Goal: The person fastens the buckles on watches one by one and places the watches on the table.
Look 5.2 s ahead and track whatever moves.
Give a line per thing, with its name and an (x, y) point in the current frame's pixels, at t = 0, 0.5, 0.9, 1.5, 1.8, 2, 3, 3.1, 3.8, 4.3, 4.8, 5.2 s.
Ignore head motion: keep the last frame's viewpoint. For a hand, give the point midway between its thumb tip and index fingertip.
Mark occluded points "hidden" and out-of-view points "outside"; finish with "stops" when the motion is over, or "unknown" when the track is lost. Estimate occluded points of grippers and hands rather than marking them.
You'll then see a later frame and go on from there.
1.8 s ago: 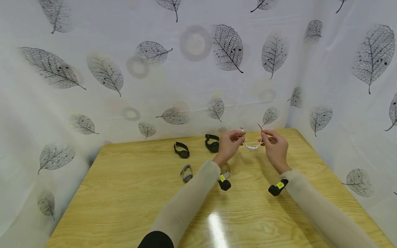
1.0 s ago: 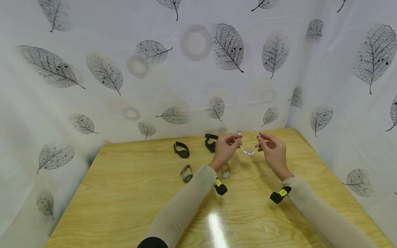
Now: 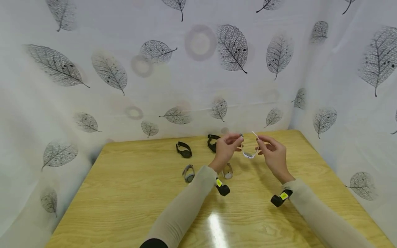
white wristwatch: (249, 156) (246, 158) (246, 157) (244, 158) (243, 159) (243, 159) (240, 158) (240, 158) (241, 158) (239, 158) (237, 157) (236, 155)
left hand: (243, 137) (240, 138) (241, 140) (243, 144) stops
right hand: (258, 139) (255, 142) (254, 142) (248, 143) (247, 145) (247, 145) (246, 148) (245, 148) (244, 149) (243, 149) (245, 144) (241, 139)

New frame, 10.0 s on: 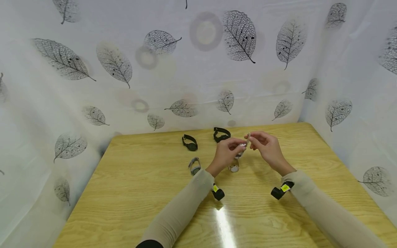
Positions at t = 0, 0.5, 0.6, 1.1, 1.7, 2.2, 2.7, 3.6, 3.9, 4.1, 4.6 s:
right hand: (249, 137) (249, 137) (249, 137) (246, 140) (246, 143) stops

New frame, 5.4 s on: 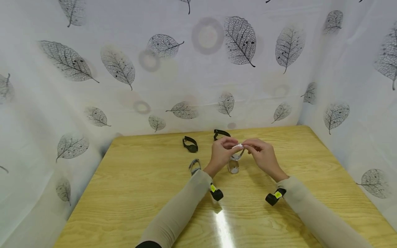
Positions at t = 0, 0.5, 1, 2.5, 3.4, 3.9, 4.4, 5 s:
white wristwatch: (236, 156) (236, 155) (238, 153) (255, 148) stops
left hand: (241, 144) (238, 140) (238, 138) (252, 142) stops
right hand: (244, 145) (245, 143) (244, 147) (259, 141) (255, 142) stops

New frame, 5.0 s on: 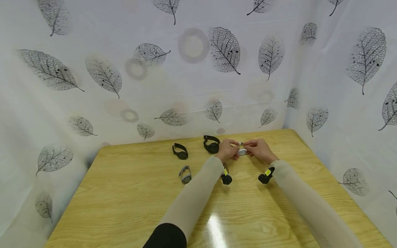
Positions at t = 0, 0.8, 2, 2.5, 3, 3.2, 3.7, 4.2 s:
left hand: (240, 147) (240, 139) (213, 139) (201, 136) (202, 137) (204, 137) (207, 142) (207, 142)
right hand: (245, 146) (248, 140) (234, 138) (219, 135) (215, 136) (215, 137) stops

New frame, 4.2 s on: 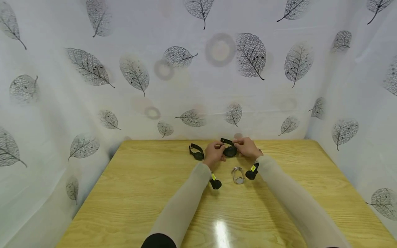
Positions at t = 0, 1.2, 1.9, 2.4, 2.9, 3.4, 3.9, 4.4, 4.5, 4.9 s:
large black wristwatch: (230, 152) (233, 151) (234, 154) (234, 158) (232, 161) (232, 163) (229, 164) (228, 165) stops
right hand: (234, 143) (238, 138) (239, 138) (238, 138) (237, 140) (237, 143) (235, 148) (234, 151) stops

